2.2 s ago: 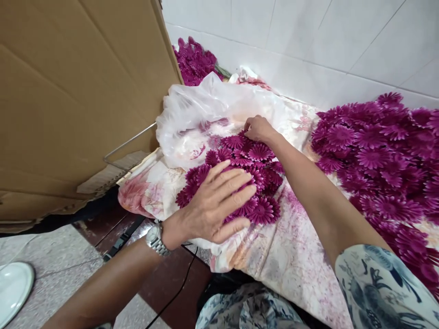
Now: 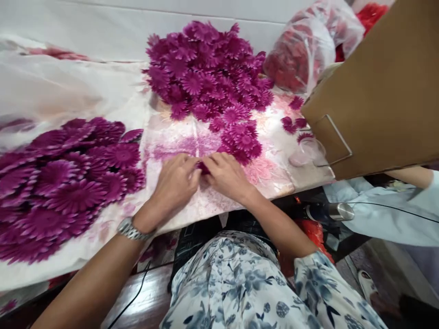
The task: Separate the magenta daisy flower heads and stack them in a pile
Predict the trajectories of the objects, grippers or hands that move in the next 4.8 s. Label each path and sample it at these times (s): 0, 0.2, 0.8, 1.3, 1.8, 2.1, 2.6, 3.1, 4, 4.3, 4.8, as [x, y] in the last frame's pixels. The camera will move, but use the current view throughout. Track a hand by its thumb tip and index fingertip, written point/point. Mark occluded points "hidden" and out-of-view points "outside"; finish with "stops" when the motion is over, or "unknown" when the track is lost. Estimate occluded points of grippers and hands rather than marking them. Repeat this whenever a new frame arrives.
stack of magenta daisy flower heads: [202, 167] [209, 165] [213, 174] [211, 177] [206, 177] [207, 180] [205, 182] [197, 176] [191, 175] [193, 179] [188, 180]
left hand: [199, 169]/[203, 165] [201, 163]/[198, 148] [210, 167]/[212, 160] [208, 172]/[212, 164] [212, 181]/[212, 163] [213, 182]/[212, 164] [202, 181]/[204, 168] [198, 174]/[198, 163] [195, 175]/[190, 166] [197, 177]/[194, 165] [190, 174]/[188, 174]
right hand: [208, 171]/[204, 161] [207, 171]/[204, 158] [300, 160]/[305, 156] [268, 167]/[266, 171] [209, 182]/[211, 180] [211, 181]/[211, 184] [214, 175]/[213, 179] [204, 173]/[202, 169] [198, 178]/[197, 172] [199, 184]/[199, 179] [212, 161]/[210, 161]

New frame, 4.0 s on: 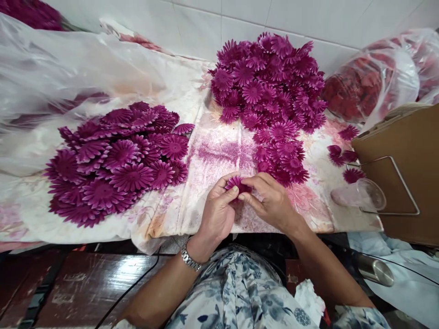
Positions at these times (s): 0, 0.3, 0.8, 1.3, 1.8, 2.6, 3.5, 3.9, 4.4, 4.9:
stack of magenta daisy flower heads: [237, 186] [238, 190] [237, 191] [234, 193] [236, 191] [238, 190] [231, 188] [236, 184] [244, 191] [245, 195]
small heap of magenta daisy flower heads: [283, 161] [283, 161] [283, 161] [283, 161] [283, 161] [283, 161] [288, 136] [284, 147] stops
magenta daisy flower head: hidden hidden hidden [268, 144] [252, 179] [272, 190] hidden hidden hidden hidden
left hand: [241, 186]/[238, 175] [246, 191]/[242, 175] [241, 186]/[237, 184] [241, 178]/[237, 183] [245, 179]/[243, 188] [249, 181]/[253, 188] [228, 181]/[232, 172] [241, 189]/[234, 170] [255, 201]/[252, 177] [251, 196]/[249, 178]
right hand: [245, 191]/[243, 183] [243, 196]/[243, 191] [262, 178]/[259, 176] [269, 146]/[273, 157] [250, 186]/[250, 177] [266, 184]/[276, 192] [289, 144]/[279, 138] [299, 144]/[290, 140] [247, 189]/[250, 189] [250, 192]/[245, 193]

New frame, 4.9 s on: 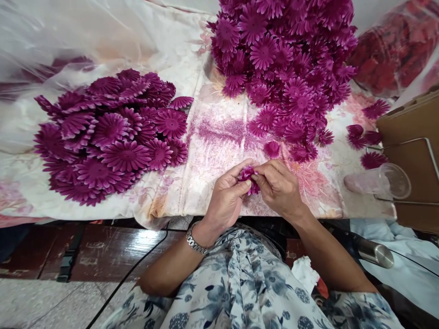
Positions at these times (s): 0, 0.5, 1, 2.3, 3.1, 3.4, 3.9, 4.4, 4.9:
stack of magenta daisy flower heads: [250, 179] [245, 172] [245, 172] [245, 171] [245, 171] [243, 173] [245, 174] [243, 172] [246, 175]
left hand: [257, 181]/[255, 160] [244, 171]/[240, 155] [249, 174]/[243, 157] [246, 169]/[247, 163] stops
right hand: [255, 175]/[250, 177] [269, 149]/[271, 138] [272, 147]/[269, 153] [254, 155]/[257, 163] [282, 129]/[286, 126] [242, 171]/[247, 173] [268, 145]/[267, 153] [241, 174]/[248, 180] [280, 147]/[275, 147]

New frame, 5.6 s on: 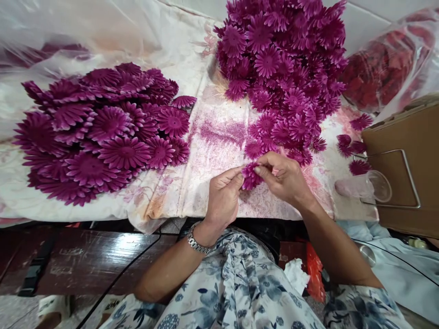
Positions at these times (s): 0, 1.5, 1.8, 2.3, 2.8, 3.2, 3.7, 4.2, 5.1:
magenta daisy flower head: hidden hidden hidden hidden [256, 172] [249, 148] [239, 114] stops
right hand: [259, 166]/[261, 171] [283, 142]/[277, 144] [254, 165]/[260, 161] [290, 124]/[290, 125] [257, 166]/[258, 172] [255, 159]/[261, 156] [256, 167]/[260, 175] [250, 167]/[256, 169] [248, 172]/[252, 176]

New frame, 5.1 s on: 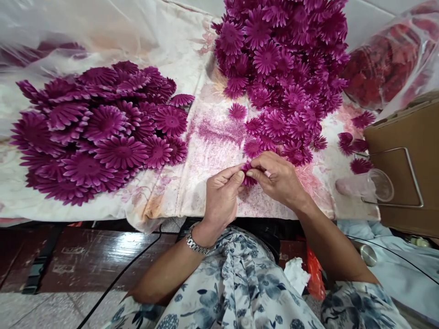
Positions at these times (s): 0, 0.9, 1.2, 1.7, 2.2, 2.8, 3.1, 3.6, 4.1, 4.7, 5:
left hand: [250, 171]/[247, 166] [255, 176]/[249, 166] [250, 173]/[244, 166] [250, 173]/[247, 164] [251, 172]/[251, 172] [251, 170]/[248, 182] [249, 170]/[247, 177] [247, 167]/[245, 178] [251, 171]/[248, 176] [250, 173]/[247, 171] [247, 171]/[244, 174]
right hand: [246, 172]/[250, 175] [250, 171]/[255, 176] [298, 115]/[296, 112] [249, 172]/[253, 176] [253, 172]/[251, 177] [250, 171]/[255, 173] [255, 170]/[252, 174] [248, 170]/[255, 170] [251, 169]/[252, 173] [255, 164]/[254, 169] [288, 133]/[285, 131]

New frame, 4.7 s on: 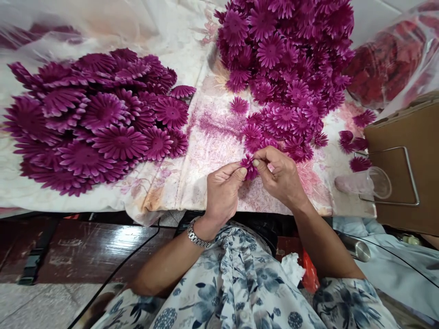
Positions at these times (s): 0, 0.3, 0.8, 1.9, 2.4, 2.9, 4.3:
stack of magenta daisy flower heads: [249, 166] [247, 164] [247, 167] [246, 168] [247, 165] [250, 171] [263, 178]
left hand: [252, 167]/[249, 165] [249, 164]/[245, 168] [251, 166]/[247, 168] [248, 164]/[242, 168] [251, 165]/[248, 169] [254, 168]/[247, 169] [264, 182]/[259, 180]
right hand: [256, 159]/[255, 163] [292, 128]/[289, 126] [253, 162]/[253, 168] [269, 156]/[266, 161] [246, 168]/[254, 169] [261, 166]/[256, 172] [267, 177]/[266, 185]

